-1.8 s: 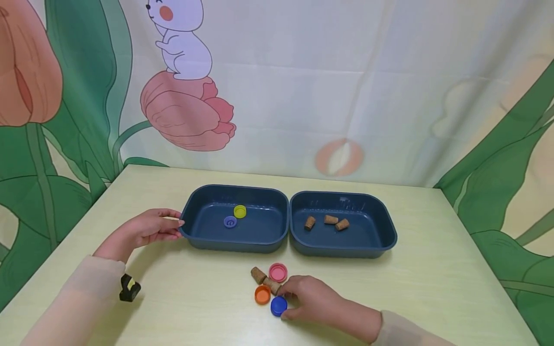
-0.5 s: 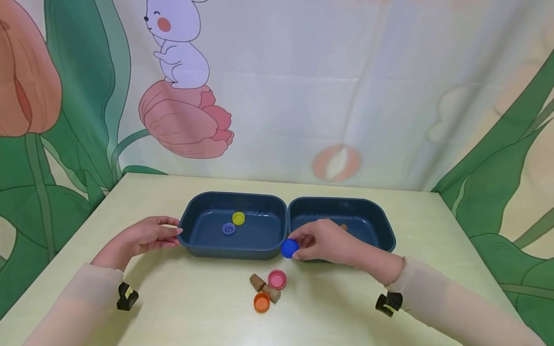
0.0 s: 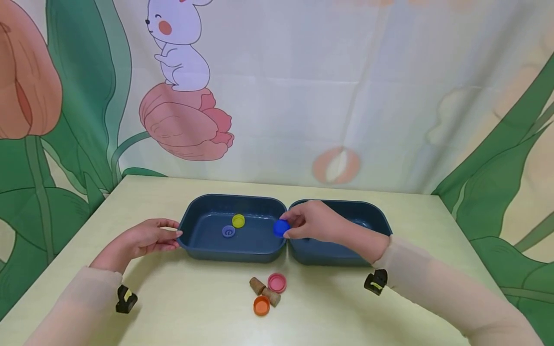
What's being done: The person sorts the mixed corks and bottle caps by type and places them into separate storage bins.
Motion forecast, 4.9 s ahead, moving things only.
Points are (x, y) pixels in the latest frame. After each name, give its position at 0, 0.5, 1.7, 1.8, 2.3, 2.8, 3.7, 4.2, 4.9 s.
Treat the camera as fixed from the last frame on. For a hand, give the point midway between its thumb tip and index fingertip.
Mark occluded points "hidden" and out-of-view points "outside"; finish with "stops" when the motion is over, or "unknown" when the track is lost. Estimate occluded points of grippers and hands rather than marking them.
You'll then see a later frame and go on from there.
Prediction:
blue bottle cap: (281, 228) (270, 213) (247, 211) (246, 212) (243, 219) (241, 227) (240, 231) stops
right hand: (276, 225) (266, 210) (246, 206) (245, 207) (243, 213) (241, 219) (239, 222) (242, 223) (244, 224)

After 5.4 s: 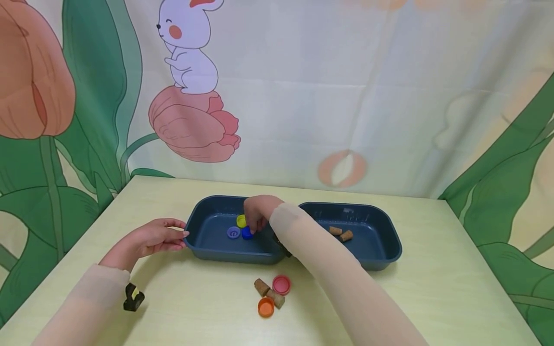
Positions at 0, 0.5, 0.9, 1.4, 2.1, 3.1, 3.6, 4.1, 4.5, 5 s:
right hand: (247, 224) (248, 212) (250, 198) (262, 201) (287, 252) (281, 269) stops

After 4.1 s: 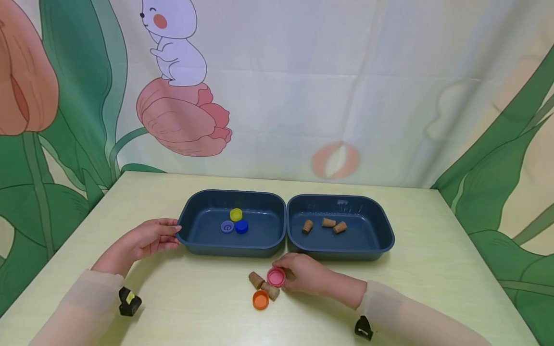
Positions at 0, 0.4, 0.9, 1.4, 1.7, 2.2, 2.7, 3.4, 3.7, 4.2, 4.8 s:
pink bottle cap: (276, 277) (276, 276) (276, 274) (279, 270) (281, 257) (271, 224) (259, 207) (252, 198) (250, 202) (247, 206) (247, 213)
right hand: (273, 263) (273, 264) (274, 263) (276, 260) (276, 251) (268, 221) (257, 204) (251, 194) (249, 198) (249, 203) (248, 207)

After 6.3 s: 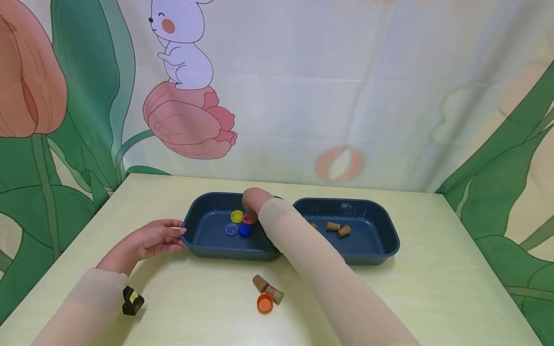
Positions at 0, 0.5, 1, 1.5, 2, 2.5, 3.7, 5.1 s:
right hand: (250, 213) (253, 212) (251, 207) (257, 202) (267, 207) (274, 239) (272, 283) (281, 283)

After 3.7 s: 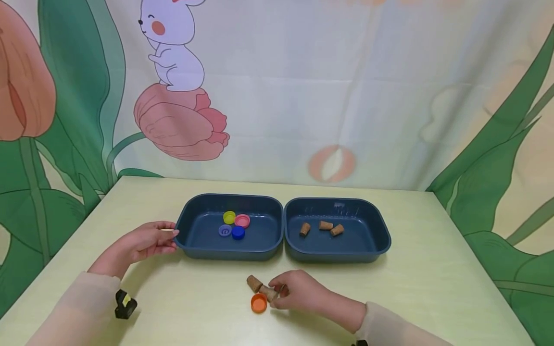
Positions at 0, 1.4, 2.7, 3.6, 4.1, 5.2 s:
light brown cork: (269, 294) (279, 295) (332, 238) (329, 212) (326, 211) (319, 236)
right hand: (266, 283) (275, 283) (324, 233) (320, 207) (317, 207) (311, 228)

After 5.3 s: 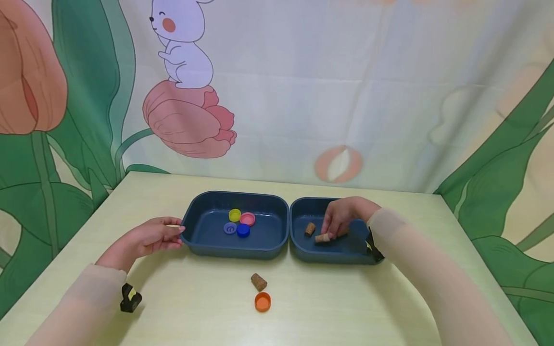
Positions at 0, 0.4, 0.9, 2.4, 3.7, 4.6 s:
right hand: (315, 229) (312, 231) (312, 231) (303, 215) (266, 284) (261, 287)

